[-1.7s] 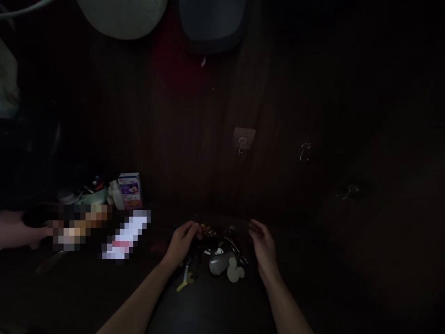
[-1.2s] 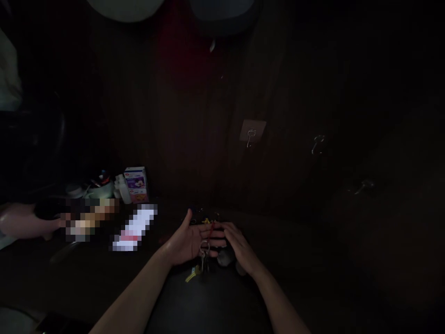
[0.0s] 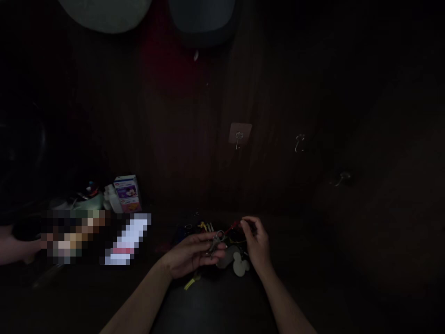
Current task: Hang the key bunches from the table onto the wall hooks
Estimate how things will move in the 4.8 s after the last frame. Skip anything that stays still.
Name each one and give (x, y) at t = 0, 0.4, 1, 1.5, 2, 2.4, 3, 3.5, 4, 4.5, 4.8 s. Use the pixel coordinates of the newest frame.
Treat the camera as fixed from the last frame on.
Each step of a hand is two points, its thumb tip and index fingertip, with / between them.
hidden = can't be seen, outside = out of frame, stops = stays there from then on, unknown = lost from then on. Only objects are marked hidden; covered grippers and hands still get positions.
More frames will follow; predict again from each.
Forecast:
key bunch with red beaded cord: (227, 235) (225, 231) (223, 226) (236, 183) (242, 152) (243, 169) (236, 166) stops
key bunch with yellow loop and blue charm: (206, 226) (206, 226) (206, 226) (206, 226) (206, 226) (206, 226) (206, 226) (206, 226) (206, 226) (201, 224) (208, 262)
left hand: (213, 244)/(221, 235) (212, 241)/(213, 230) (205, 227)/(202, 221) (199, 221)/(198, 221) (199, 221)/(199, 221) (202, 221)/(200, 222) (188, 217)/(188, 214) (195, 237)/(208, 222) (193, 229)/(196, 230) (194, 220)/(196, 218) (200, 224)/(200, 219)
right hand: (244, 221)/(242, 220) (242, 223)/(242, 220) (237, 225)/(237, 219) (238, 176)/(235, 170) (248, 145)/(249, 142) (241, 166)/(245, 157) (236, 207)/(235, 201) (225, 238)/(220, 239) (226, 237)/(221, 240) (225, 233)/(218, 233) (225, 233)/(216, 228)

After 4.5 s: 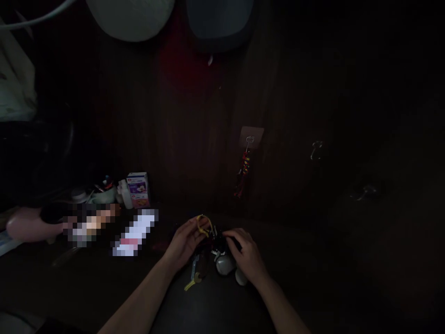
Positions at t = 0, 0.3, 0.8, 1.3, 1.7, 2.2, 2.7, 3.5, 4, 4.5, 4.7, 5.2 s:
key bunch with yellow loop and blue charm: (205, 226) (209, 266) (211, 267) (216, 237) (222, 239) (225, 234) (226, 234) (238, 231) (261, 191) (243, 161) (244, 159) (244, 165)
left hand: (198, 221)/(200, 220) (203, 226)/(204, 221) (212, 252)/(217, 242) (209, 228)/(205, 230) (210, 227)/(213, 230) (213, 238)/(217, 237) (218, 244)/(218, 232) (213, 235)/(215, 232) (208, 232)/(212, 232) stops
right hand: (229, 238)/(222, 237) (228, 238)/(220, 232) (230, 237)/(223, 237) (221, 240)/(218, 233) (226, 233)/(221, 233) (230, 230)/(228, 226) (229, 234)/(228, 231) (255, 220)/(251, 225) (265, 183)/(263, 178) (245, 152)/(246, 151) (243, 153)/(246, 152) (240, 171)/(250, 166)

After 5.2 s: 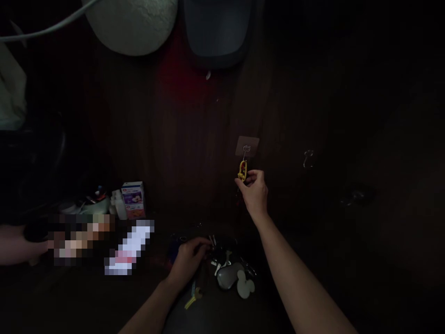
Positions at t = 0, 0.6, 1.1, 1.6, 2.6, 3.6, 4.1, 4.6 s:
key bunch with black clip: hidden hidden hidden hidden hidden (215, 253) (215, 249) (204, 237)
left hand: (207, 245)/(212, 245) (202, 242)/(205, 237) (189, 235)/(195, 230) (196, 245)/(199, 245) (193, 228)/(193, 232) (214, 260)/(219, 256) (213, 258)/(213, 251) (200, 233)/(200, 229)
right hand: (238, 179)/(248, 174) (235, 224)/(236, 217) (226, 253)/(218, 246) (228, 253)/(226, 254) (220, 249)/(212, 246) (227, 239)/(224, 239) (230, 240)/(225, 234) (213, 252)/(211, 240)

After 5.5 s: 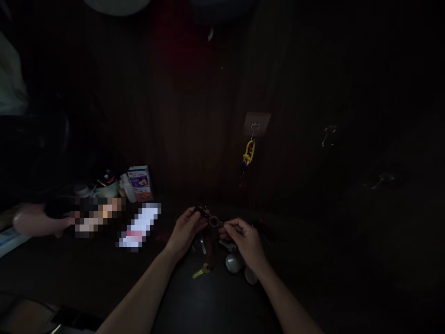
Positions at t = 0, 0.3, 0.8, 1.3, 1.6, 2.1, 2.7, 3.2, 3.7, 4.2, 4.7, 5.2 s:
key bunch with black clip: (210, 220) (211, 224) (210, 226) (211, 226) (216, 229) (246, 180) (251, 154) (249, 158) (246, 162) stops
left hand: (201, 213)/(201, 211) (201, 212)/(199, 217) (200, 210)/(198, 215) (213, 223)/(207, 227) (211, 220)/(209, 227) (214, 226)/(212, 233) (214, 229)/(214, 236) (213, 230)/(214, 237) (199, 216)/(200, 213) (196, 218)/(201, 214) (186, 213)/(190, 206) (190, 213)/(192, 208)
right hand: (225, 225)/(224, 227) (225, 225)/(226, 231) (224, 225)/(223, 235) (215, 233)/(214, 228) (223, 229)/(223, 230) (253, 175)/(256, 180) (252, 148)/(255, 155) (247, 156)/(249, 159) (246, 189)/(242, 186) (229, 229)/(219, 223) (231, 231)/(225, 226) (232, 227)/(230, 229)

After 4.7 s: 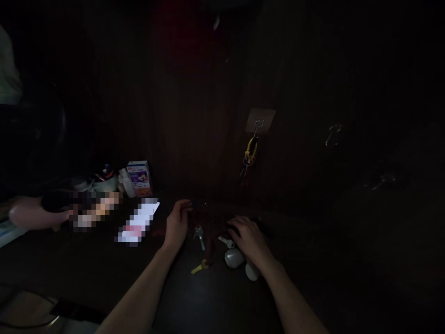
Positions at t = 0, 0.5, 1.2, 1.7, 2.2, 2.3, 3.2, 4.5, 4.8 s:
key ring with short red loop: hidden hidden (221, 219) (221, 220) (220, 222) (220, 222) (226, 221) (251, 148) (249, 152)
left hand: (186, 209)/(190, 203) (190, 210)/(192, 205) (219, 228)/(224, 224) (213, 227)/(221, 224) (212, 224)/(220, 227) (213, 226)/(220, 226) (221, 239)/(223, 220) (213, 224)/(217, 218) (213, 224)/(217, 218)
right hand: (230, 229)/(224, 223) (232, 224)/(230, 226) (233, 214)/(232, 216) (236, 212)/(236, 214) (236, 213)/(236, 215) (236, 213)/(236, 215) (238, 212)/(238, 215) (254, 139)/(250, 141) (249, 144)/(245, 143)

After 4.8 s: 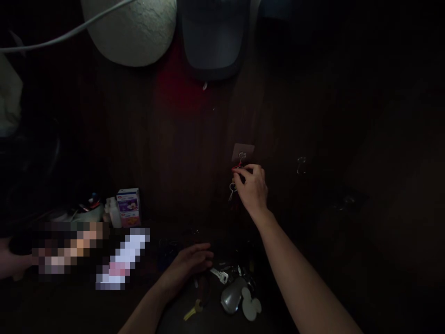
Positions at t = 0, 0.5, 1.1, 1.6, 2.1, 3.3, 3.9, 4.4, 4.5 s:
silver keys on red cord: hidden hidden (192, 268) (192, 268) (192, 268) (207, 255) (212, 258) stops
left hand: (206, 254)/(209, 246) (206, 254)/(209, 246) (169, 231)/(166, 227) (150, 232)/(149, 227) (188, 253)/(193, 239) (204, 254)/(203, 235) (207, 258)/(214, 256) (206, 257)/(212, 251) (207, 259)/(211, 250)
right hand: (235, 174)/(232, 172) (233, 201)/(233, 181) (232, 233)/(225, 224) (226, 256)/(218, 255) (230, 253)/(223, 250) (213, 256)/(208, 258) (229, 240)/(227, 241) (232, 239)/(230, 237) (232, 239)/(230, 237)

